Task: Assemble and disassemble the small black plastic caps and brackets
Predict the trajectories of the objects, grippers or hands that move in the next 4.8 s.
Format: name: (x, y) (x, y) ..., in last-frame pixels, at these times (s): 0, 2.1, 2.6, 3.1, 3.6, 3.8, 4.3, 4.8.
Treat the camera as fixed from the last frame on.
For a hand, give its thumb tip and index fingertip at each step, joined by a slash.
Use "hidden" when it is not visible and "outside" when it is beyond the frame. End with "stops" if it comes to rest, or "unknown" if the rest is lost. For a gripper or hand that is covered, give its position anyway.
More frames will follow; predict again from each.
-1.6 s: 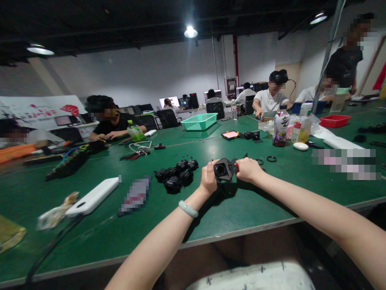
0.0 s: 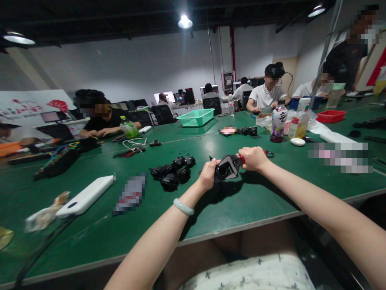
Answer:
red-handled pliers: (249, 158) (278, 151) (275, 151) (282, 155) stops
black cap and bracket assembly: (226, 169) (199, 171) stops
black plastic cap: (180, 163) (179, 162) (205, 148) (219, 161) (224, 165) (229, 164) stops
black pronged bracket: hidden (237, 159) (237, 159) (237, 158) (237, 164) (239, 165) (238, 171) (235, 169)
left hand: (215, 159)/(228, 169) (181, 164)/(178, 159) (208, 155)/(204, 147) (223, 167)/(218, 158) (228, 171)/(224, 161) (232, 172)/(228, 162) (237, 173)/(232, 164) (236, 172)/(232, 163)
right hand: (239, 157)/(242, 157) (271, 152)/(278, 152) (264, 140)/(270, 138) (236, 162)/(239, 148) (241, 159)/(237, 145) (243, 161)/(233, 150) (241, 165)/(230, 155) (239, 170)/(228, 155)

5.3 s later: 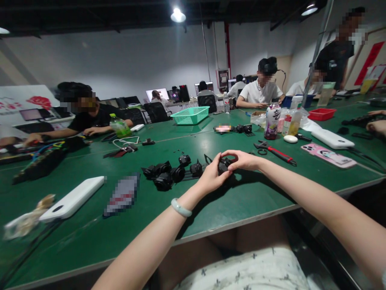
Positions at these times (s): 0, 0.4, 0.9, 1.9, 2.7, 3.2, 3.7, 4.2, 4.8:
black plastic ring: (252, 153) (252, 153) (245, 154) (226, 157) (223, 161) (223, 163) (224, 166) (227, 166) (223, 167)
right hand: (229, 170)/(221, 157) (225, 176)/(219, 160) (239, 158)/(239, 151) (232, 161)/(225, 152) (229, 167)/(222, 157) (227, 166)/(221, 159) (223, 159)/(225, 163) (224, 155)/(225, 164) (224, 163)/(226, 169)

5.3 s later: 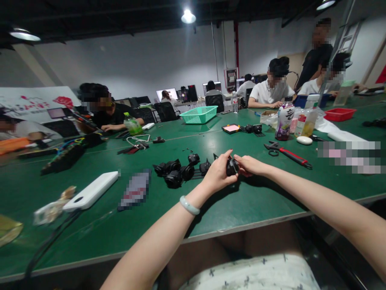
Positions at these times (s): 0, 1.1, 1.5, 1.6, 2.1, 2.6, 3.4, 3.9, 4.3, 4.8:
right hand: (235, 156)/(242, 174) (234, 163)/(228, 158) (232, 159)/(232, 161) (233, 158)/(234, 164) (232, 157)/(232, 163) (233, 163)/(234, 170) (235, 155)/(237, 171) (236, 172)/(231, 161) (234, 169)/(231, 163) (232, 162)/(234, 170)

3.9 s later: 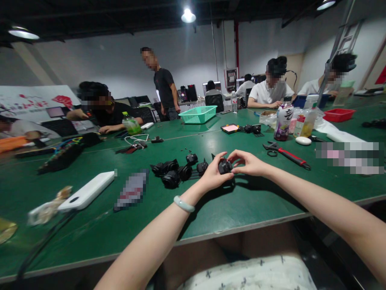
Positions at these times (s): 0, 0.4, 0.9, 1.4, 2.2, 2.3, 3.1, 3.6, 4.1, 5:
left hand: (233, 176)/(227, 154) (232, 178)/(228, 155) (232, 180)/(230, 157) (233, 181)/(232, 158) (234, 181)/(231, 159) (234, 181)/(232, 161) (235, 183)/(232, 164) stops
right hand: (234, 173)/(229, 162) (232, 170)/(229, 164) (230, 163)/(232, 172) (231, 162)/(235, 177) (234, 170)/(233, 163) (236, 175)/(232, 164) (234, 170)/(232, 171) (235, 169)/(233, 164) (235, 175)/(233, 168) (236, 166)/(233, 166)

